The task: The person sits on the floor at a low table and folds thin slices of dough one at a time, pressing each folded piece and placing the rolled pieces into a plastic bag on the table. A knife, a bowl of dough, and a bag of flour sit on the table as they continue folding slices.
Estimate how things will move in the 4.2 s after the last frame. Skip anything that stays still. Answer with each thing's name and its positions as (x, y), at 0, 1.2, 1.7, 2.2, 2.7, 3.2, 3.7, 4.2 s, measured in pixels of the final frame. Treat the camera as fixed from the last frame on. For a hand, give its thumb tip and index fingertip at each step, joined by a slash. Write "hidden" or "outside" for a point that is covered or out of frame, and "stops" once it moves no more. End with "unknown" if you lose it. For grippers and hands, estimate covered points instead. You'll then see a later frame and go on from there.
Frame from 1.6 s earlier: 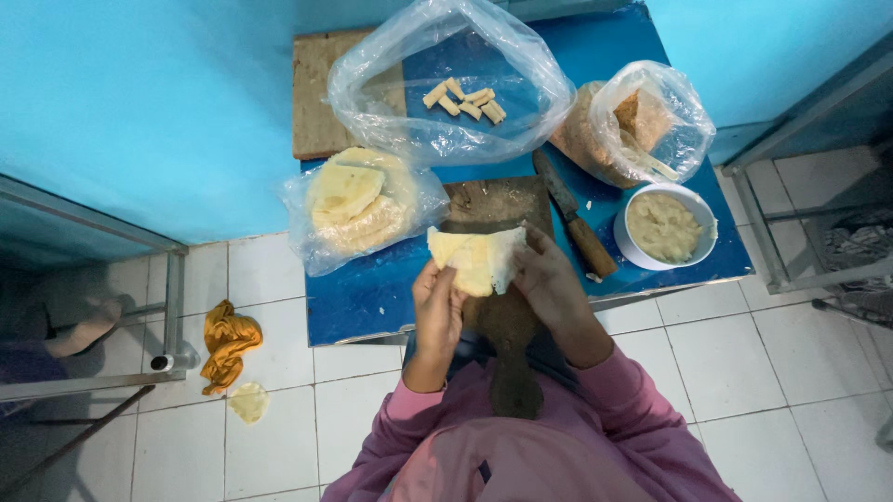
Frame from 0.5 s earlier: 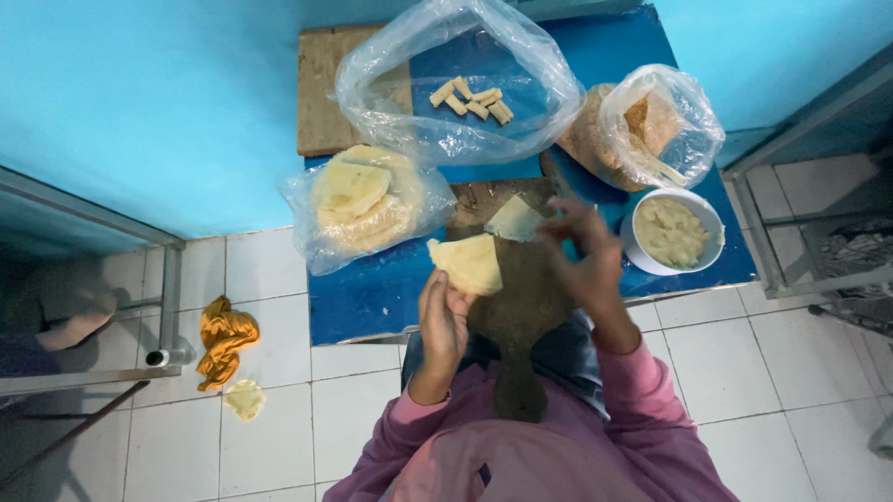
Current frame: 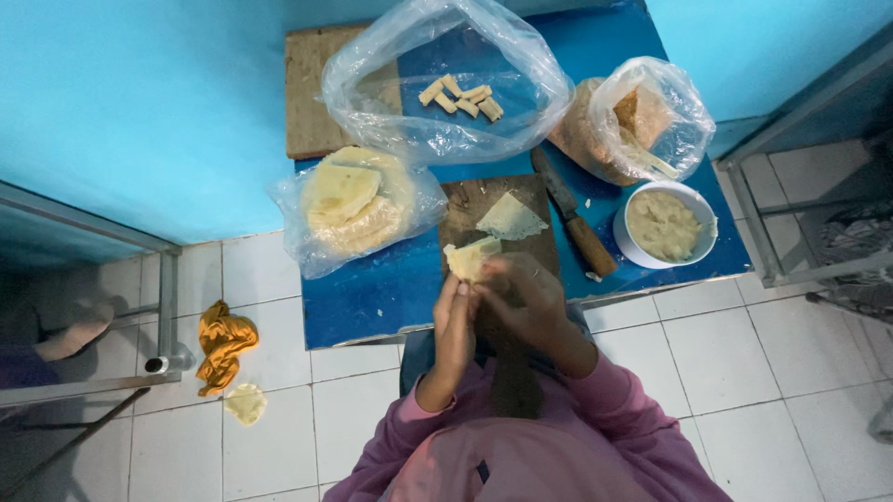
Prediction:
stack of yellow dough slices: (470, 258) (439, 266) (438, 267) (468, 260) (470, 270) (444, 268) (452, 267) (467, 264)
thin pale dough slice: hidden (546, 187) (505, 218) (508, 218) (508, 218) hidden hidden hidden
thin pale dough slice: hidden hidden hidden hidden (515, 250) (505, 221) (509, 227) (509, 227)
left hand: (464, 283)/(477, 261) (421, 275)/(430, 260) (420, 278)/(429, 262) (452, 283)/(466, 261) (453, 277)/(461, 258) (427, 276)/(435, 255) (428, 280)/(439, 259) (450, 289)/(470, 264)
right hand: (482, 284)/(491, 263) (550, 206)/(559, 185) (515, 240)/(520, 228) (474, 288)/(485, 267) (530, 247)/(540, 216) (517, 244)/(524, 229) (509, 263)/(518, 244) (481, 292)/(494, 267)

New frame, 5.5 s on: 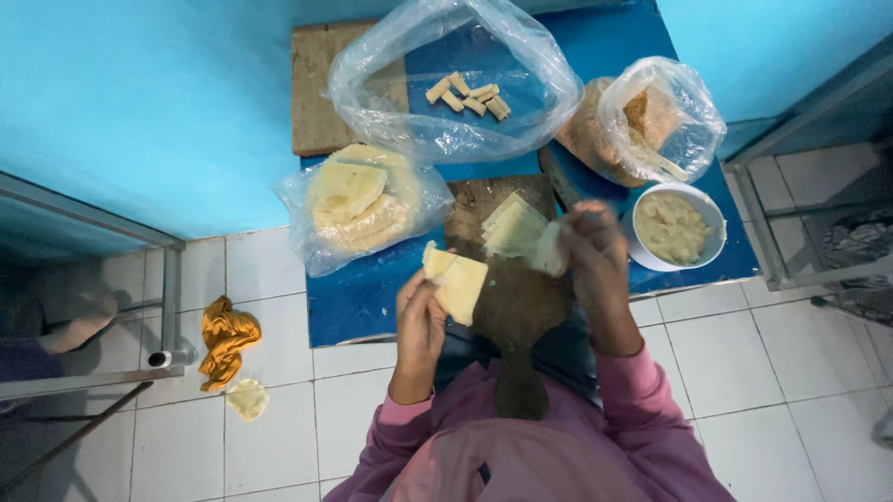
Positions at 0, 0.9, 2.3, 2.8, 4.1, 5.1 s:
stack of yellow dough slices: (455, 282) (460, 273) (433, 273) (445, 275) (469, 271) (436, 274)
thin pale dough slice: (547, 247) (518, 233) hidden hidden hidden hidden
left hand: (435, 278)/(449, 254) (430, 279)/(445, 252) (408, 277)/(410, 257) (418, 280)/(424, 261) (468, 289)/(465, 250) (422, 279)/(418, 244)
right hand: (564, 232)/(576, 210) (514, 277)/(527, 258) (502, 271)/(509, 240) (521, 248)/(523, 228) (486, 290)/(493, 271) (525, 270)/(533, 258)

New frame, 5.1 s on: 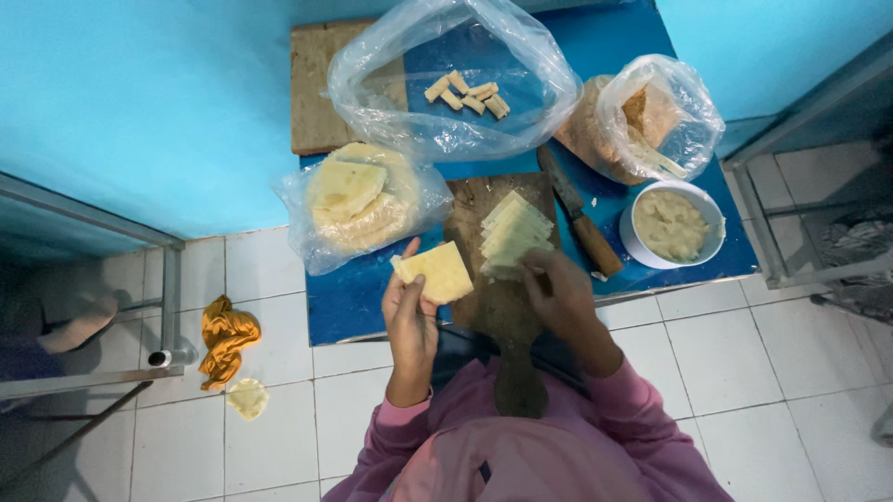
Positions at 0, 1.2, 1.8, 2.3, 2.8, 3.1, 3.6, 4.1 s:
stack of yellow dough slices: (435, 272) (470, 271) (438, 270) (435, 270) (473, 276) stops
thin pale dough slice: hidden hidden (559, 236) (514, 264) (525, 261) stops
left hand: (421, 277)/(417, 243) (450, 283)/(463, 247) (421, 276)/(422, 240) (417, 276)/(416, 240) (446, 286)/(465, 251) (452, 291)/(467, 253) (458, 295)/(469, 255) (474, 296)/(483, 260)
right hand: (524, 268)/(533, 256) (485, 294)/(494, 274) (554, 255)/(570, 244) (515, 297)/(522, 289) (481, 307)/(495, 287) (487, 305)/(498, 288) (485, 303)/(501, 283) (496, 294)/(502, 277)

